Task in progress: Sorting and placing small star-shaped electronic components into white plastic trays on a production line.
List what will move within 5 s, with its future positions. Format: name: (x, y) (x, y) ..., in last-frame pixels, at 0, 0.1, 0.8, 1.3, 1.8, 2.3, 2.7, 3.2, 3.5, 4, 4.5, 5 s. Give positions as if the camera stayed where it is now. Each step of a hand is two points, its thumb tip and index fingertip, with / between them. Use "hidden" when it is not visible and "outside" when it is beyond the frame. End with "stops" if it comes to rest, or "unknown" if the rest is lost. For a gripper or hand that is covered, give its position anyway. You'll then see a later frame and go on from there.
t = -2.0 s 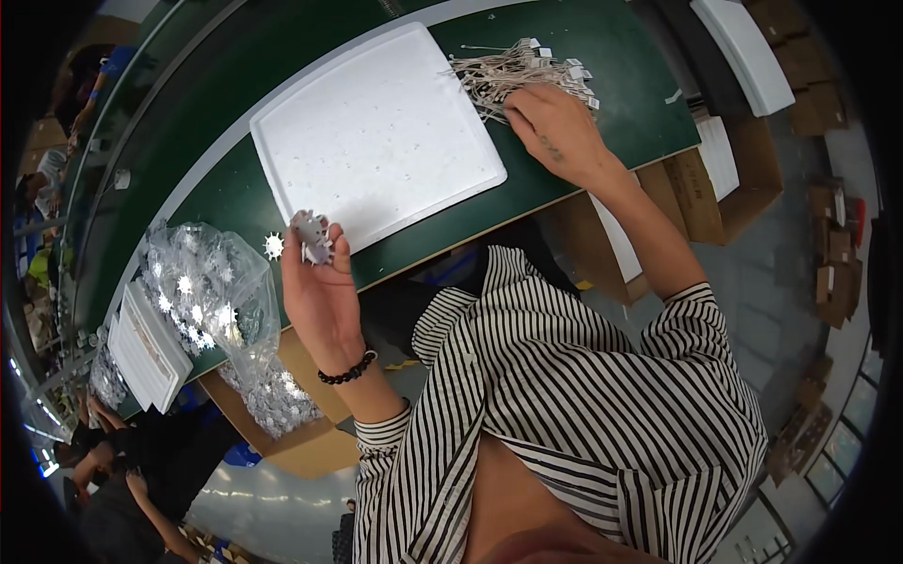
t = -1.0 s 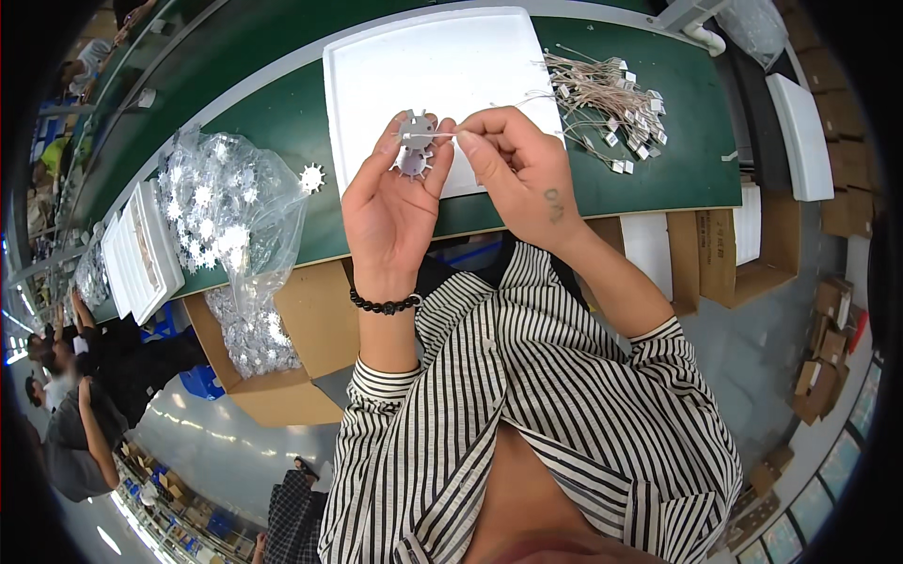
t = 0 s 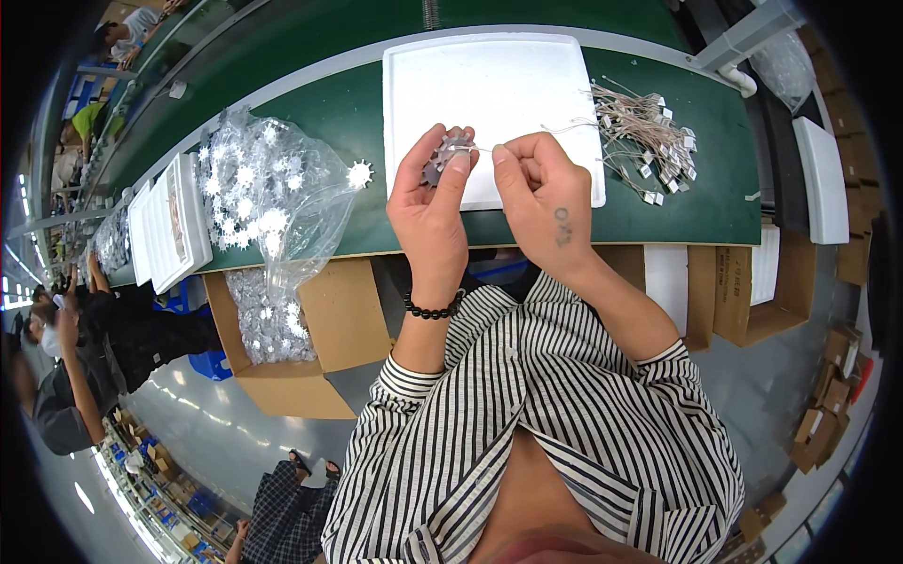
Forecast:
silver star-shaped component: (454, 147) (447, 145) (440, 144) (435, 150) (454, 139) (474, 128) (490, 120) stops
silver star-shaped component: (436, 172) (429, 173) (422, 177) (420, 182) (414, 179) (407, 177) (402, 175) (419, 163) (429, 156) (407, 160) (408, 159) (418, 162)
thin wire with white connector: (480, 149) (477, 147) (452, 159) (452, 160) (469, 137) (471, 106) (472, 85) stops
thin wire with white connector: hidden hidden hidden hidden hidden hidden hidden hidden (448, 168) (431, 170) (417, 183) (497, 263)
left hand: (465, 162)/(442, 127) (461, 161)/(438, 127) (444, 159)/(423, 131) (444, 168)/(427, 138) (483, 171)/(490, 153) (457, 117)/(439, 95) (386, 147)/(422, 133) (391, 168)/(420, 137) (390, 163)/(420, 132) (370, 177)/(389, 138) (371, 189)/(381, 149) (444, 190)/(432, 171)
right hand: (500, 159)/(502, 163) (494, 159)/(498, 163) (468, 178)/(473, 182) (471, 175)/(474, 178) (498, 157)/(483, 132) (566, 134)/(568, 89) (612, 158)/(616, 132) (582, 60)/(578, 38) (463, 182)/(464, 185) (450, 189)/(452, 198) (443, 189)/(433, 200) (459, 184)/(440, 173)

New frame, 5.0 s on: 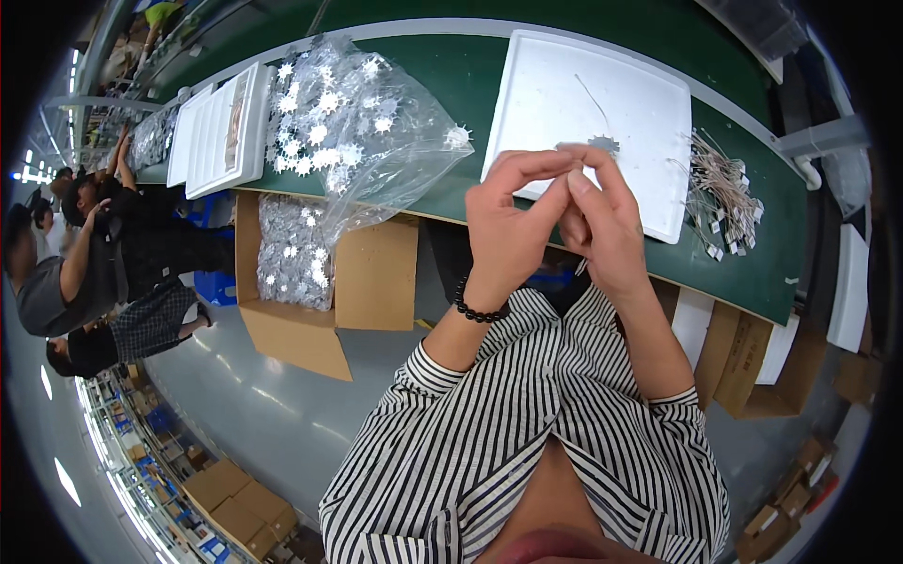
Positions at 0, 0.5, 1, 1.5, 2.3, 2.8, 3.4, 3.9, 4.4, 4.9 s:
silver star-shaped component: (529, 146) (539, 153) (603, 146) stops
silver star-shaped component: (457, 138) (457, 138) (457, 138) (454, 137) (592, 135) (604, 147) (571, 151) (589, 168) (602, 111) (613, 42)
thin wire with white connector: (580, 265) (603, 202) (618, 149) stops
thin wire with white connector: hidden hidden hidden (665, 165) (587, 146) (606, 159) (567, 163) (580, 132) (593, 95) (607, 55)
left hand: (560, 179)/(555, 157) (538, 143)/(520, 124) (483, 188)/(469, 164) (473, 152)/(449, 134) (595, 158)/(578, 122) (593, 167)/(591, 134) (569, 171)/(567, 138) (585, 180)/(598, 148) (643, 160)/(647, 153) (624, 45)/(620, 32)
right hand: (577, 179)/(560, 162) (592, 161)/(585, 153) (648, 90)/(644, 75) (699, 173)/(702, 158) (616, 166)/(613, 149) (617, 180)/(608, 169) (590, 178)/(595, 182) (608, 176)/(604, 183) (660, 184)/(656, 192) (674, 174)/(673, 174)

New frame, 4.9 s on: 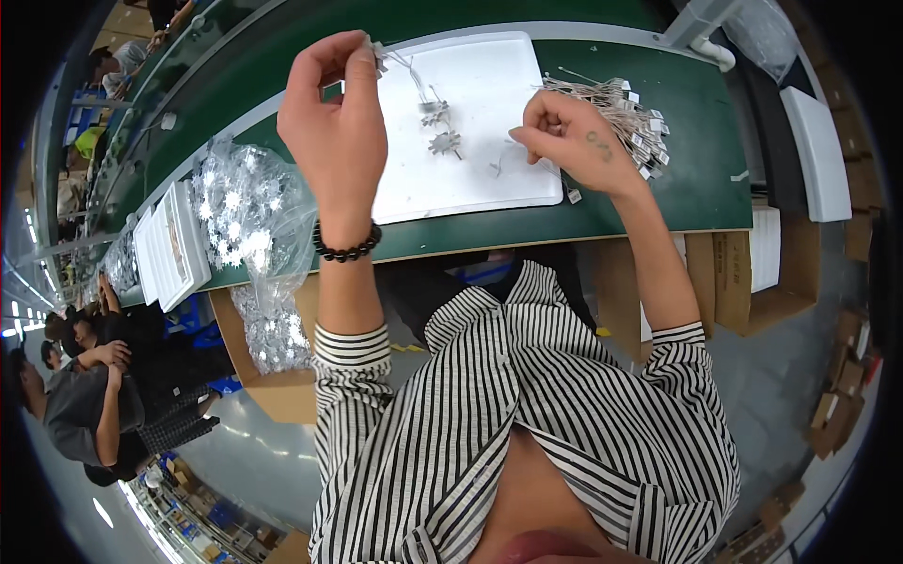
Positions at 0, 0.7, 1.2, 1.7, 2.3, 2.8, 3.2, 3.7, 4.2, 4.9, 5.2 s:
silver star-shaped component: (375, 56) (412, 84) (464, 114) stops
silver star-shaped component: hidden hidden hidden hidden hidden hidden hidden hidden (283, 301) (293, 267) (300, 268)
thin wire with white connector: (401, 61) (419, 87) (431, 104) stops
thin wire with white connector: hidden hidden hidden hidden (458, 146) (419, 161) (423, 175) (440, 156) (389, 180) (297, 269) (292, 261)
left hand: (374, 58)/(372, 46) (388, 71)/(384, 61) (350, 186)/(347, 184) (290, 202)/(277, 203) (300, 170)/(291, 160) (327, 147)/(322, 138) (305, 149)/(294, 144) (291, 160)/(282, 158) (273, 304)/(275, 296) (273, 276)/(271, 250) (289, 281)/(276, 253)
right hand: (522, 135)/(525, 134) (424, 99)/(421, 92) (490, 83)/(489, 80) (462, 116)/(451, 85) (457, 86)/(437, 80) (412, 115)/(399, 106) (413, 118)/(399, 106) (436, 103)/(422, 91) (395, 142)/(381, 138) (302, 270)/(316, 279) (296, 263)/(315, 280)

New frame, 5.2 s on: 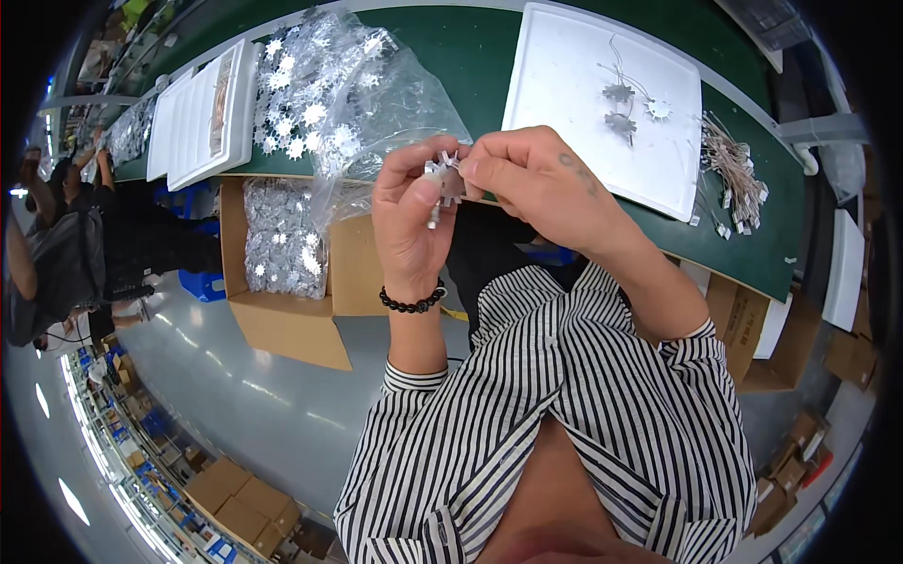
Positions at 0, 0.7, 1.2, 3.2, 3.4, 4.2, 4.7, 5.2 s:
silver star-shaped component: (444, 179) (477, 162) (495, 185) (620, 91) hidden hidden hidden hidden
silver star-shaped component: (433, 214) hidden hidden (596, 181) (574, 197) (510, 242) (429, 256) (365, 257)
thin wire with white connector: (457, 165) (493, 156) (509, 169) (635, 92) hidden hidden hidden hidden
left hand: (421, 190)/(416, 148) (466, 175)/(455, 136) (501, 201)/(490, 167) (637, 130)/(648, 105) outside (511, 249)/(503, 225) (430, 244)/(431, 231) (351, 234)/(364, 237)
right hand: (466, 170)/(479, 201) (506, 162)/(525, 191) (510, 170)/(521, 198) (666, 294)/(666, 268) (685, 338)/(680, 323) (556, 237)/(549, 234) (532, 259)/(534, 256) (530, 275)/(542, 268)

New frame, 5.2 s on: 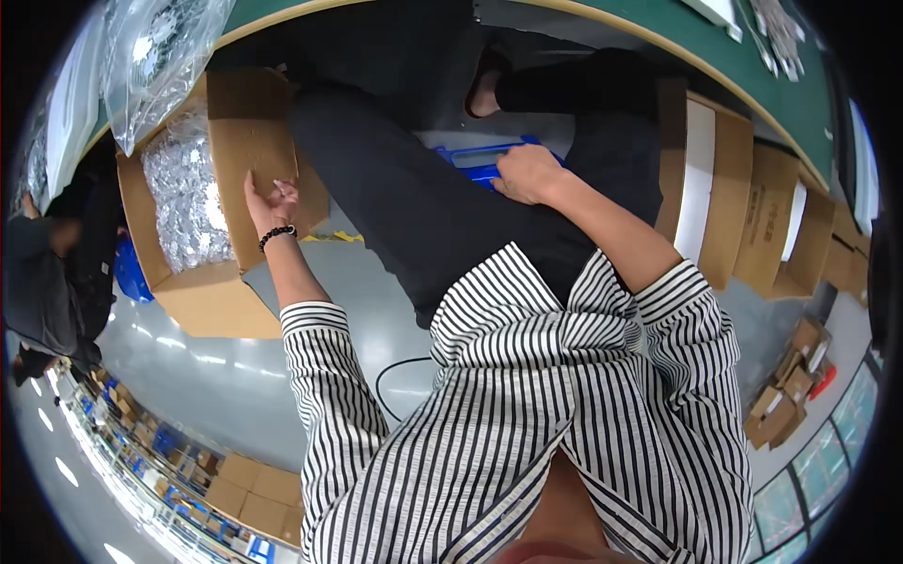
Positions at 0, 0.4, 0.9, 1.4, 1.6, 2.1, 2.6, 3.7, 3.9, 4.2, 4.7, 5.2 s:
silver star-shaped component: (279, 195) (273, 187) (294, 193) (279, 188) (293, 188) (373, 189) outside outside outside outside outside hidden
thin wire with white connector: hidden hidden hidden hidden hidden (731, 53) outside outside outside outside hidden hidden
left hand: (255, 170)/(275, 170) (242, 197)/(267, 177) (254, 204)/(273, 180) (259, 197)/(277, 173) (273, 220)/(280, 193) (361, 192)/(362, 162) unknown
right hand: (499, 182)/(515, 170) (491, 210)/(511, 173) (524, 229)/(523, 195) (525, 217)/(526, 183) (507, 209)/(507, 186) (795, 64)/(790, 52) unknown

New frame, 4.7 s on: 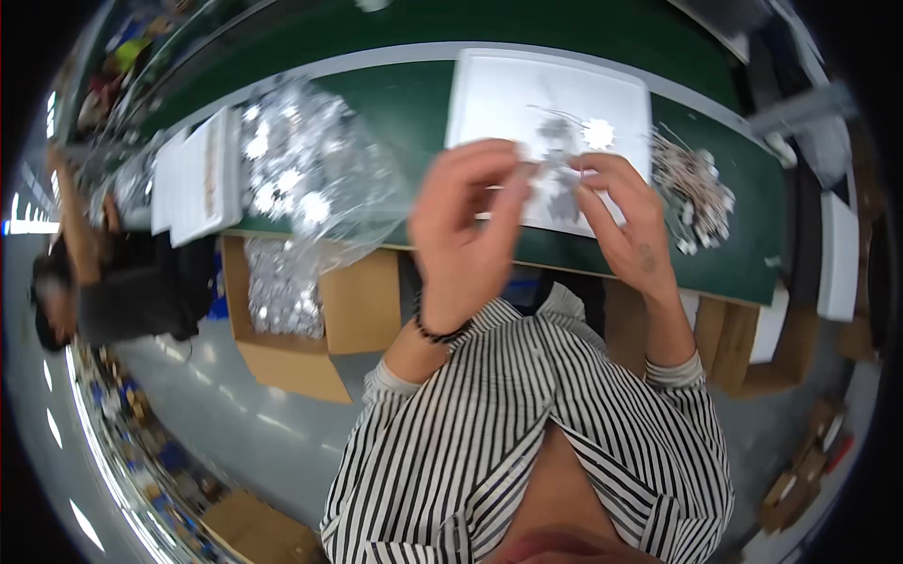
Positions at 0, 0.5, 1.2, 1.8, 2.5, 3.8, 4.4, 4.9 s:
silver star-shaped component: (550, 172) (606, 150) stops
handful of silver star components: hidden hidden hidden hidden hidden (392, 282) (452, 229) (442, 220)
thin wire with white connector: (561, 157) (641, 130) stops
thin wire with white connector: hidden hidden hidden hidden (751, 112) (733, 79) (457, 211) (447, 202)
left hand: (512, 195)/(506, 183) (354, 194)/(325, 179) (308, 163)/(280, 165) (326, 152)/(296, 154) (350, 149)/(334, 144) (351, 265)/(382, 240) (400, 191)/(455, 171) (391, 188)/(447, 169)
right hand: (582, 200)/(578, 191) (655, 153)/(654, 138) (678, 148)/(681, 125) (675, 153)/(674, 149) (744, 128)/(735, 114) (738, 114)/(732, 95) (479, 230)/(470, 217) (467, 222)/(458, 211)

